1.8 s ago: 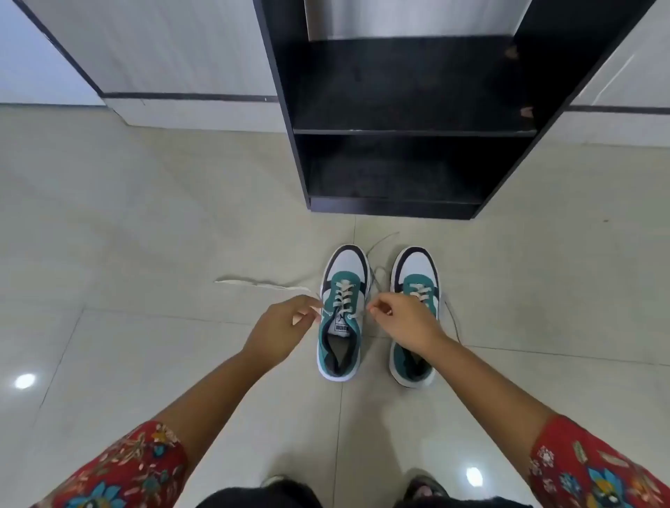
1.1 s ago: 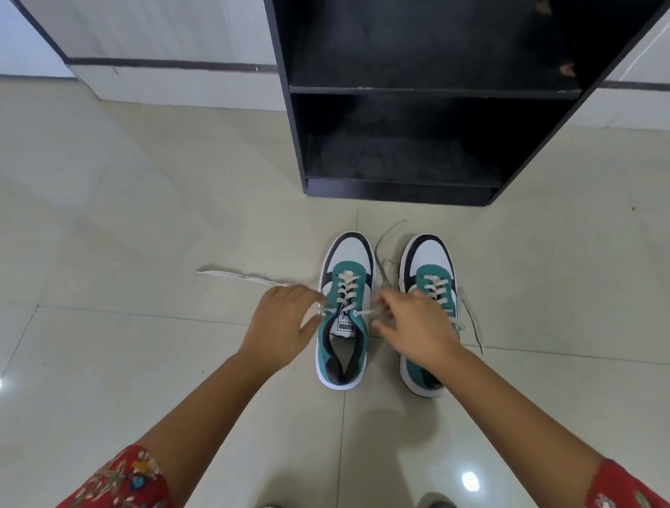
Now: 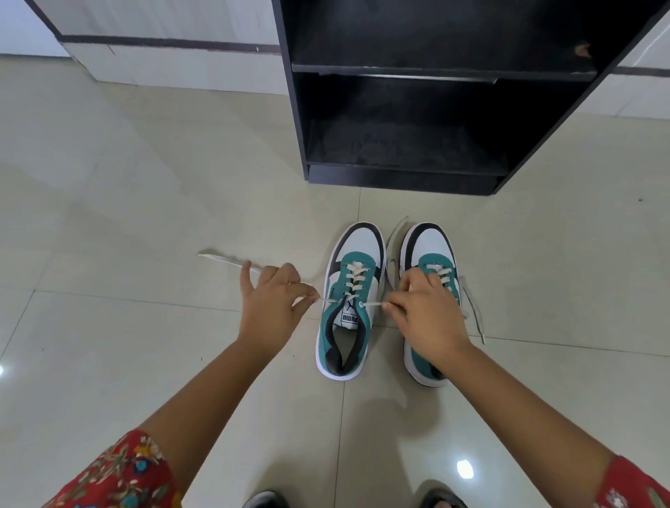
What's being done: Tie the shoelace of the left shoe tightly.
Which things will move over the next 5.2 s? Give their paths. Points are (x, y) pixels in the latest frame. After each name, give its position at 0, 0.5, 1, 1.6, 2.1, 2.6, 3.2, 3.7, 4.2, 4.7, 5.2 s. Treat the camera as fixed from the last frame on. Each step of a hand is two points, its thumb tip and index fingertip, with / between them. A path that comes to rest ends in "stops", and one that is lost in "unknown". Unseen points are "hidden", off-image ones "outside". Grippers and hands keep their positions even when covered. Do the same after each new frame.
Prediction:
teal, white and black sneaker: (351, 301) (349, 303) (347, 303) (350, 309) (354, 310) (352, 310) (353, 311) (352, 311) (353, 312) (353, 315) (354, 317)
left hand: (313, 295)/(313, 297) (326, 280)/(335, 295) (320, 281)/(333, 292) (316, 301)/(327, 301) (354, 270)/(363, 272) (282, 264)/(264, 284) (366, 310)/(363, 292) (345, 317)/(354, 303) (358, 300)/(356, 299) (350, 298)/(352, 285) (352, 296)/(355, 291)
right hand: (387, 301)/(391, 304) (370, 276)/(373, 269) (379, 272)/(372, 265) (386, 292)/(381, 284) (347, 299)/(336, 299) (374, 279)/(362, 285) (367, 281)/(358, 280) (363, 282)/(381, 279) (362, 315)/(363, 311) (361, 309)/(356, 302) (398, 265)/(428, 297)

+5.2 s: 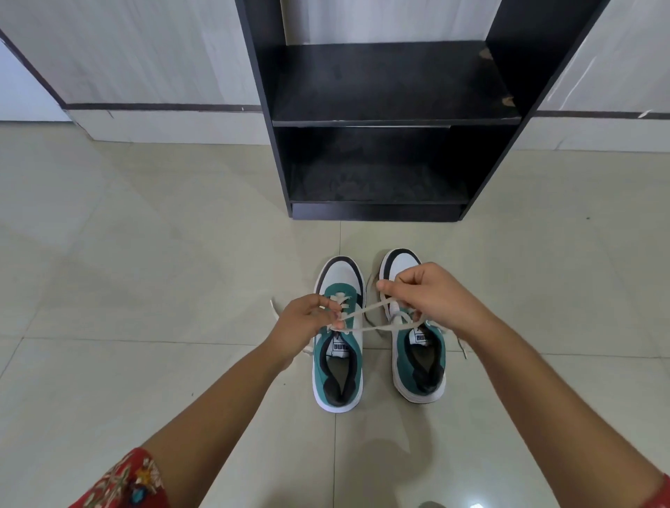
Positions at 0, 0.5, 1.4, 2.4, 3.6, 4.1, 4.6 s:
left hand: (336, 315)/(339, 311) (332, 316)/(338, 310) (332, 321)/(334, 322) (306, 319)/(306, 328) (337, 313)/(336, 295) (325, 302)/(326, 308) (324, 313)/(319, 314)
right hand: (373, 281)/(401, 307) (410, 307)/(420, 314) (394, 335)/(398, 334) (373, 345)/(375, 363) (345, 308)/(345, 297) (333, 309)/(327, 303) (336, 310)/(331, 313)

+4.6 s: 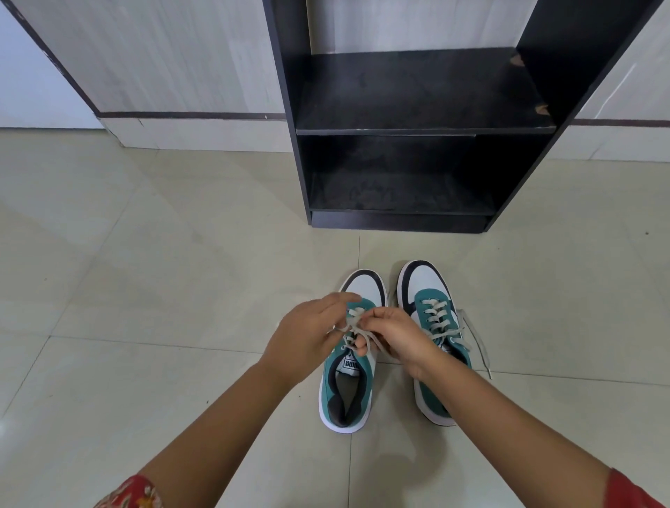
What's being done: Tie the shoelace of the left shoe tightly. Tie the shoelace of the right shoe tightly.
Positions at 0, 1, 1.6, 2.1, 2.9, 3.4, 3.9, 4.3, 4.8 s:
teal, white and black sneaker: (352, 350) (353, 352) (353, 351) (354, 355) (316, 326) (321, 318) stops
left hand: (343, 326)/(339, 328) (312, 320)/(321, 330) (313, 328)/(303, 334) (332, 348)/(306, 332) (286, 326)/(295, 322) (354, 343)/(366, 328) (414, 325)/(412, 329) (385, 302)/(369, 283) (409, 320)/(405, 325)
right hand: (356, 323)/(351, 327) (398, 334)/(392, 348) (415, 328)/(425, 337) (383, 350)/(382, 341) (395, 352)/(388, 347) (453, 370)/(457, 338) (451, 332)/(456, 338) (490, 342)/(472, 311) (438, 325)/(440, 327)

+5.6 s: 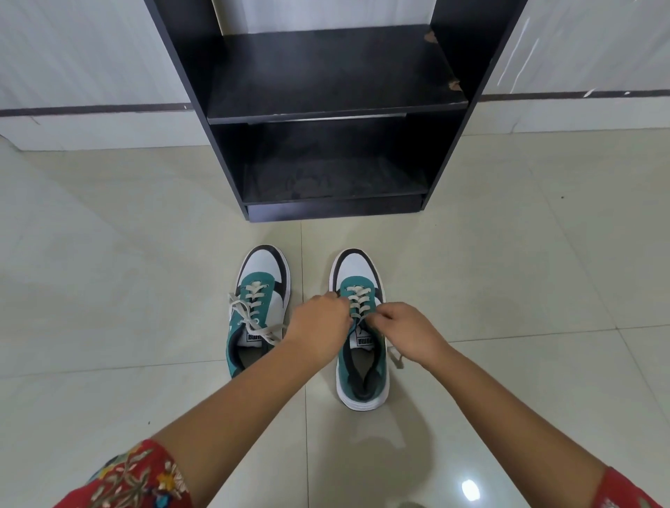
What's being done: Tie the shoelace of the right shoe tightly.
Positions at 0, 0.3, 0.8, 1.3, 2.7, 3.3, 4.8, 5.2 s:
left hand: (348, 311)/(340, 311) (336, 310)/(328, 310) (343, 322)/(335, 330) (341, 307)/(343, 311) (330, 247)/(318, 243) (360, 312)/(358, 310) (348, 294)/(350, 313) (323, 300)/(323, 302)
right hand: (370, 314)/(383, 330) (388, 312)/(407, 328) (380, 321)/(395, 336) (363, 315)/(363, 322) (371, 255)/(374, 241) (373, 315)/(366, 322) (379, 290)/(372, 304) (435, 277)/(446, 300)

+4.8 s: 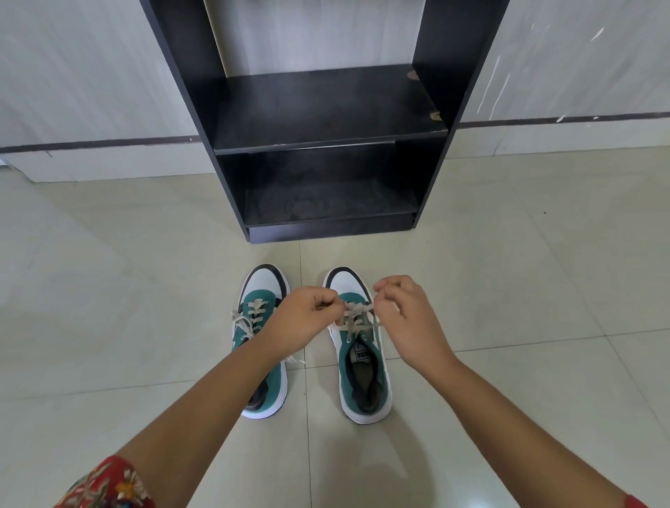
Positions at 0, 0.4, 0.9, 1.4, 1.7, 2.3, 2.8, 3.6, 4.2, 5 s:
left hand: (344, 305)/(347, 323) (321, 312)/(322, 315) (328, 317)/(334, 330) (290, 338)/(292, 331) (340, 328)/(339, 327) (332, 338)/(333, 330) (331, 335)/(328, 338) (319, 328)/(326, 340) (338, 313)/(358, 307) (346, 316)/(347, 320)
right hand: (373, 300)/(367, 313) (425, 287)/(436, 309) (371, 353)/(374, 332) (434, 349)/(434, 340) (369, 334)/(370, 334) (381, 354)/(381, 344) (375, 339)/(383, 347) (373, 331)/(381, 348) (365, 315)/(349, 309) (353, 322)/(349, 321)

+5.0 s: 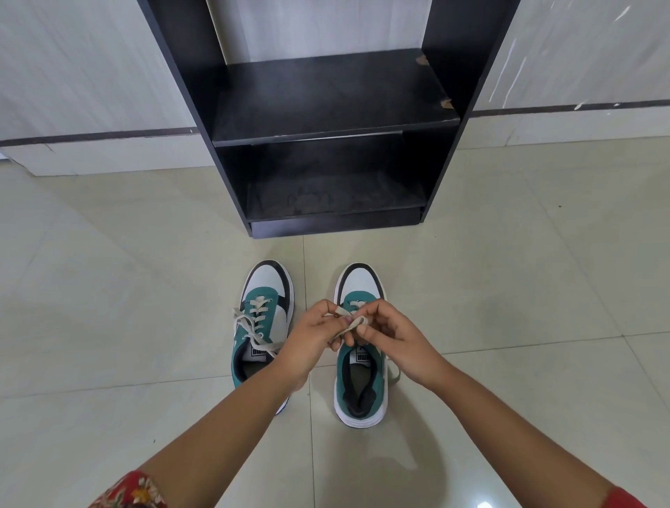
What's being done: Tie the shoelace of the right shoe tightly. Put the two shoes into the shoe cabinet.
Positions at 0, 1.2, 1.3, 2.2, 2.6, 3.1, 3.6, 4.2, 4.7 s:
left hand: (352, 317)/(352, 321) (343, 331)/(353, 323) (353, 330)/(353, 326) (340, 318)/(327, 320) (336, 339)/(341, 329) (314, 333)/(332, 324) (321, 333)/(327, 327) (353, 357)/(338, 331) (285, 413)/(258, 360)
right hand: (358, 324)/(354, 322) (370, 308)/(366, 311) (378, 303)/(379, 320) (383, 337)/(384, 350) (393, 340)/(387, 338) (406, 333)/(413, 336) (409, 345)/(416, 347) (374, 366)/(379, 348) (354, 409)/(367, 378)

